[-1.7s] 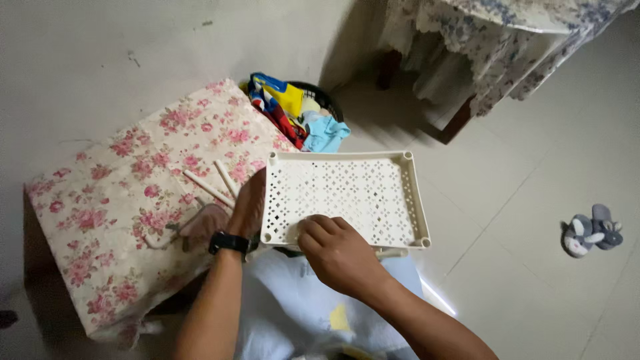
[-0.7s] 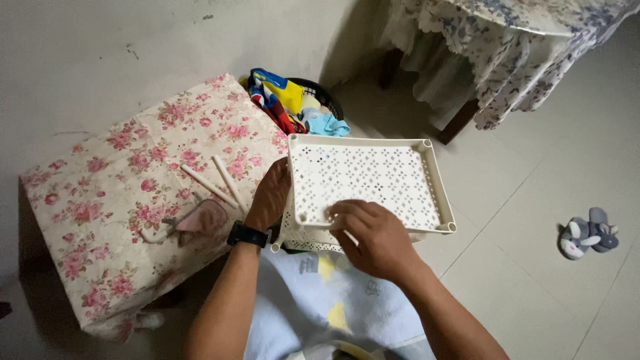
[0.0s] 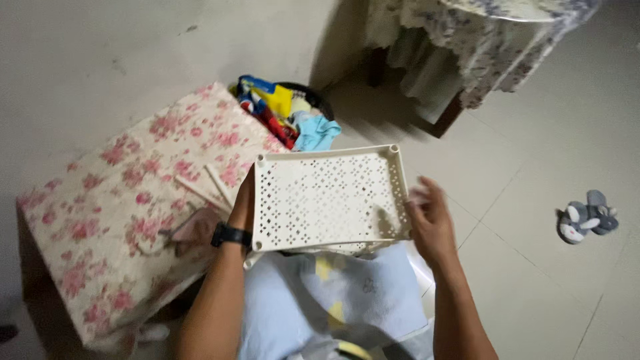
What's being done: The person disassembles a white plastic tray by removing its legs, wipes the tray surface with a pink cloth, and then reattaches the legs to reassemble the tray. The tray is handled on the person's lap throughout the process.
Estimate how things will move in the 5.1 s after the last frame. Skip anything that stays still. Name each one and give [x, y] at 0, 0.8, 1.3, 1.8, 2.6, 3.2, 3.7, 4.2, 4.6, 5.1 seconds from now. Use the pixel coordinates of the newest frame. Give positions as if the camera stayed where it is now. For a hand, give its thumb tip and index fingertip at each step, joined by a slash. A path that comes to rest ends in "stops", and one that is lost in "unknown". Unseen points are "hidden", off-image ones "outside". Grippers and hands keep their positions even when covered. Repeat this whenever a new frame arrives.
white perforated plastic tray: [330, 198] [323, 184] [322, 195] [335, 216] [334, 208] [349, 213] [323, 190] [298, 201] [270, 229] [278, 236]
white plastic tray rack with legs: [330, 249] [309, 240] [353, 245] [318, 242] [364, 254] [328, 249] [296, 244] [312, 217] stops
left hand: [259, 166]/[272, 164] [354, 241]/[353, 239] [364, 184]/[362, 180] [343, 206]/[341, 200] [354, 193]/[352, 186] [350, 195]/[348, 186] [372, 198]/[373, 187] [309, 270]/[318, 257] [263, 268]/[273, 259] [264, 261]/[262, 250]
right hand: [409, 202]/[420, 184] [402, 191]/[401, 172] [403, 191]/[398, 174] [417, 184]/[405, 167] [413, 210]/[405, 178] [435, 207]/[417, 177] [387, 239]/[393, 194] [355, 259]/[366, 221] [337, 271]/[359, 243] [338, 273]/[337, 256]

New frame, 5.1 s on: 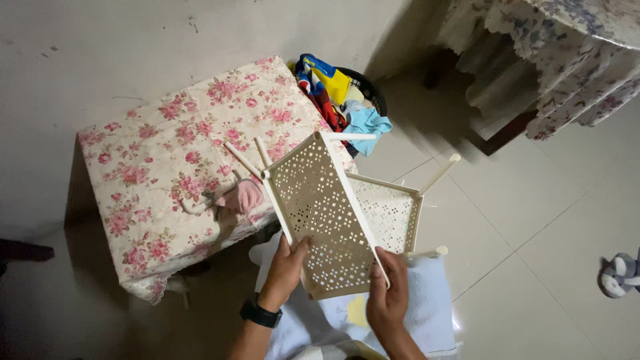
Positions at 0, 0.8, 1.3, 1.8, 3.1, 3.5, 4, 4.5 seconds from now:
white perforated plastic tray: [322, 218] [291, 241] [294, 218] [290, 206] [313, 264] [332, 276] stops
white plastic leg rod: [351, 137] [376, 172] [342, 209] [344, 230] [359, 242] [371, 259] [354, 248] [303, 208]
left hand: [303, 240]/[300, 229] [301, 265]/[298, 244] [302, 236]/[299, 214] [306, 202]/[295, 210] [262, 204]/[283, 203] [310, 219]/[305, 212] [349, 264]/[352, 260] [311, 220]/[308, 223]
right hand: [378, 269]/[380, 251] [369, 260]/[370, 240] [350, 223]/[354, 228] [330, 226]/[338, 224] [356, 216]/[357, 229] [369, 236]/[365, 245] [352, 228]/[352, 233] [350, 225]/[349, 222]

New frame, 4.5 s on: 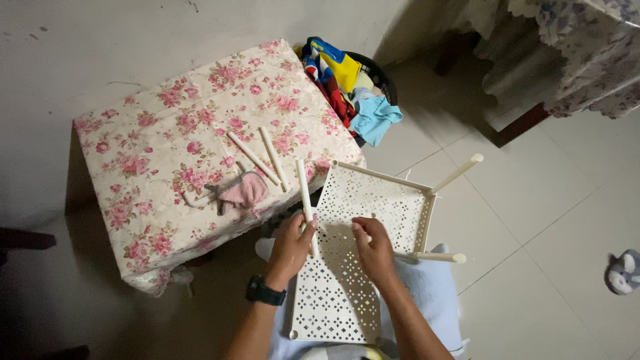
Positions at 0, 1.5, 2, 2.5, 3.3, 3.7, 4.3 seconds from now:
white perforated plastic tray: [337, 277] [349, 281] [348, 298] [344, 303] [357, 307] [336, 277] [292, 224]
white plastic tray rack with legs: [378, 207] [385, 199] [393, 199] [385, 200] [419, 198] [390, 149] [316, 111]
white plastic leg rod: [307, 207] [318, 206] [309, 213] [310, 217] [325, 219] [295, 188] [242, 150]
left hand: [315, 221]/[312, 223] [322, 218]/[322, 217] [313, 232]/[315, 223] [312, 233]/[318, 230] [327, 244]/[333, 232] [300, 219]/[306, 204] [248, 172]/[256, 166]
right hand: [356, 226]/[355, 221] [440, 246]/[438, 241] [469, 256]/[472, 252] [462, 236]/[458, 234] [517, 243]/[507, 238] [497, 184]/[485, 181] [405, 120]/[400, 126]

